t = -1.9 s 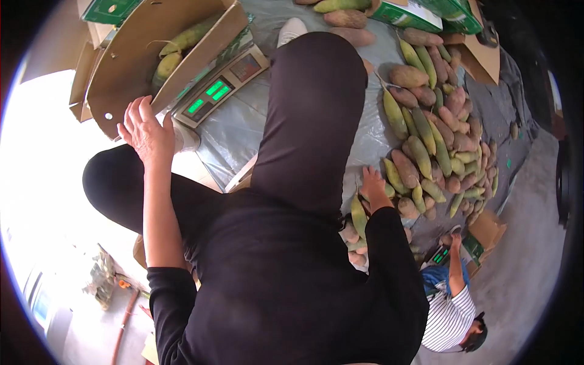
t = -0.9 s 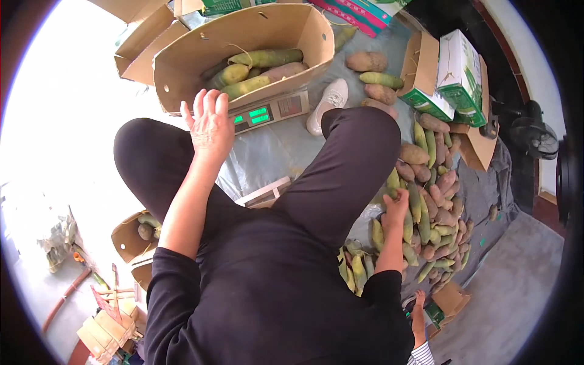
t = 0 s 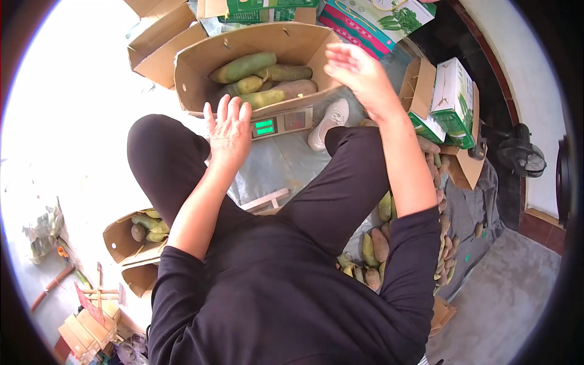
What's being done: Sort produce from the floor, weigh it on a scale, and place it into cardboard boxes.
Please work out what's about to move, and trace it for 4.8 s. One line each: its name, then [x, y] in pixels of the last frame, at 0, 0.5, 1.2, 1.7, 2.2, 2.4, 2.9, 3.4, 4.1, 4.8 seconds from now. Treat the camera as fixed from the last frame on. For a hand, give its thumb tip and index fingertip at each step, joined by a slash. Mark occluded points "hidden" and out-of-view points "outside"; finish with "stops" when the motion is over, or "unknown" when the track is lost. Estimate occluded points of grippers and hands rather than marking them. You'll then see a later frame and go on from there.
green radish with yellow tip: hidden hidden [360, 282] [360, 282] [359, 279] [360, 276] [408, 176] [327, 53] [252, 81] [252, 81]
left hand: [245, 126]/[244, 104] [248, 126]/[248, 103] [238, 121]/[238, 98] [234, 122]/[236, 99] [236, 127]/[239, 102] [239, 127]/[240, 104] [241, 128]/[244, 106] [243, 127]/[245, 103] [232, 122]/[231, 100] [227, 122]/[228, 101]
right hand: [327, 67]/[330, 48] [380, 186]/[380, 181] [316, 280]/[323, 272] [340, 264]/[352, 261] [340, 267]/[345, 267] [349, 260]/[353, 260] [421, 186]/[429, 178] [388, 41]/[392, 27] [342, 245]/[350, 237] [318, 273]/[329, 259]

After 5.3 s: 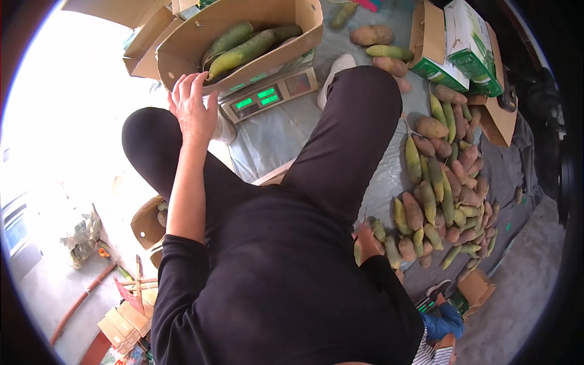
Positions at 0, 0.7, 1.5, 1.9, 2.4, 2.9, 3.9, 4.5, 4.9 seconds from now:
cardboard produce box with rope handles: [239, 46] [239, 46] [234, 39] [191, 49] [120, 126] [136, 182] [133, 181] [126, 176] [126, 176]
left hand: [214, 93]/[206, 74] [158, 72]/[151, 67] [186, 70]/[191, 77] [161, 74]/[171, 79] [125, 148]/[132, 148] [144, 205]/[143, 209] [187, 147]/[183, 140] [186, 125]/[185, 117] [181, 120]/[181, 112]
right hand: [352, 237]/[361, 226] [374, 36]/[374, 33] [327, 13]/[328, 14] outside/[295, 1] [160, 81]/[171, 77] [152, 159]/[158, 157] [310, 63]/[312, 55] [282, 61]/[283, 48] [279, 60]/[280, 49]

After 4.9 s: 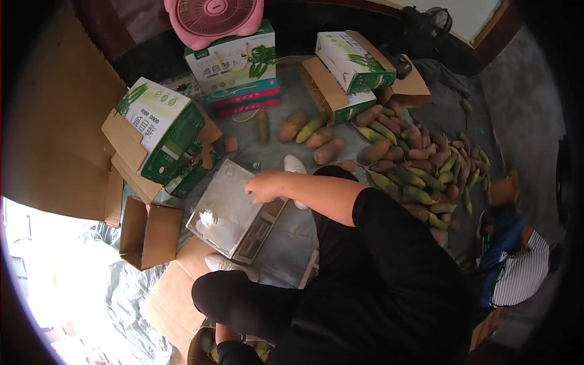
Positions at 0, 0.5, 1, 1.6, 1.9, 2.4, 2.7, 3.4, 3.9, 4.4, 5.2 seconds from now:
green and white cardboard box: [354, 62] [354, 62] [354, 62] [354, 60] [357, 56] [361, 59] [352, 61] [348, 57] [335, 75] [330, 77] [262, 110]
left hand: [203, 286]/[198, 280] [189, 295]/[185, 288] [182, 270]/[177, 263] [166, 283]/[164, 280] [164, 281]/[162, 279] [165, 274]/[165, 274] [161, 281]/[162, 281] [162, 280]/[162, 280] [166, 285]/[164, 283] [171, 289]/[168, 287] [189, 279]/[163, 262]
right hand: [256, 203]/[250, 194] [253, 201]/[245, 191] [250, 160]/[241, 150] [350, 85]/[360, 80] [324, 79]/[333, 69] [380, 83]/[385, 80] [377, 83]/[385, 82] [372, 72]/[381, 75] [371, 87]/[372, 90] [349, 79]/[346, 77] [343, 141]/[330, 126]

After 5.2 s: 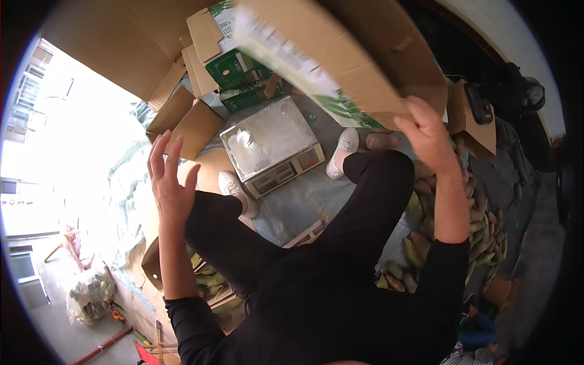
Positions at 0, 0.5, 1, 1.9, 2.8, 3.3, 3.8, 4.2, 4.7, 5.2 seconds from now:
green and white cardboard box: [342, 59] [263, 139] [257, 123] [252, 128] [260, 128] [260, 126] [265, 126] [264, 125] [259, 130] [254, 131]
small brown sweet potato: [387, 163] [387, 163] [387, 163] [372, 165] [382, 137] [389, 116] [230, 134] [250, 128] [273, 121] [273, 121]
left hand: [193, 168]/[181, 136] [231, 195]/[231, 187] [230, 166]/[232, 159] [232, 172]/[231, 165] [239, 168]/[239, 163] [241, 171]/[240, 162] [242, 169]/[243, 164] [242, 167]/[241, 161] [236, 169]/[236, 162] [229, 167]/[227, 160]
right hand: [401, 119]/[396, 100] [326, 146]/[320, 148] [398, 128]/[396, 121] [383, 168]/[381, 158] [376, 200]/[381, 193] [390, 132]/[398, 105] [249, 147]/[239, 122] [245, 157]/[243, 146] [332, 87]/[331, 73] [424, 207]/[428, 203]

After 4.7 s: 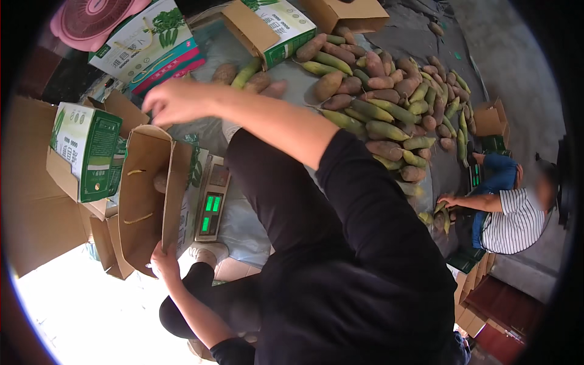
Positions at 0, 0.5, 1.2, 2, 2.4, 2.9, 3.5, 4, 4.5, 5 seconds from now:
green radish: [387, 131] [387, 131] [387, 131] [333, 118] [215, 99] [153, 207] [156, 233] stops
long pink sweet potato: [273, 90] [273, 90] [273, 90] [273, 90] [273, 90] [273, 90] [273, 90] [263, 103] stops
left hand: [171, 246]/[167, 241] [166, 249]/[161, 245] [166, 252]/[159, 246] [172, 248]/[166, 244] [171, 248]/[164, 242] [172, 245]/[167, 241] [170, 255]/[166, 251] [169, 261]/[166, 258] stops
right hand: [156, 126]/[149, 111] [356, 119]/[357, 111] [372, 129]/[385, 114] [339, 123]/[340, 126] [246, 105]/[246, 103] [147, 195]/[146, 189] [266, 108]/[268, 97] [258, 96]/[264, 82] [260, 97]/[262, 82] [260, 89]/[255, 73]

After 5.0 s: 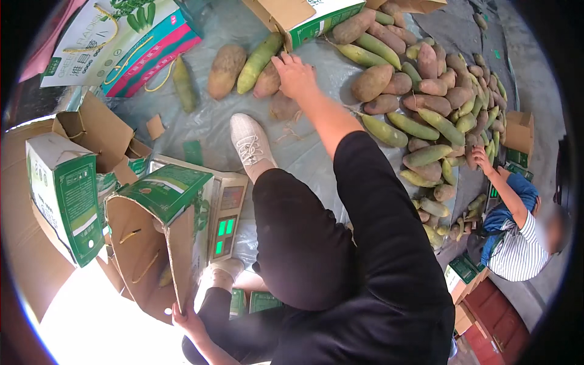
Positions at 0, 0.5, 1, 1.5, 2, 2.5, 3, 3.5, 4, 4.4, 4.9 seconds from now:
green and white cardboard box: [157, 242] [162, 243] [168, 241] [162, 243] [161, 245] [165, 256] [160, 252] [161, 256] [161, 252] [174, 227] [165, 242]
long pink sweet potato: [287, 105] [301, 107] [353, 116] stops
large brown sweet potato: [269, 79] [275, 86] [289, 105] [314, 134] [194, 167] [163, 238] [167, 194] [194, 193] [179, 186] [179, 186] hidden
left hand: [188, 302]/[184, 299] [188, 302]/[184, 299] [189, 299]/[186, 295] [189, 295]/[183, 290] [195, 290]/[192, 284] [200, 292]/[195, 284] [199, 293]/[196, 284] [198, 295]/[195, 288] [193, 294]/[188, 288] [197, 276]/[191, 270] [188, 291]/[181, 286]
right hand: [283, 80]/[276, 58] [295, 86]/[289, 73] [292, 121]/[301, 108] [341, 140]/[326, 142] [232, 221]/[209, 170] [170, 274]/[160, 235] [171, 219]/[160, 202] [187, 229]/[176, 207] [136, 212]/[120, 188] [385, 141]/[386, 136] [355, 154]/[366, 140]

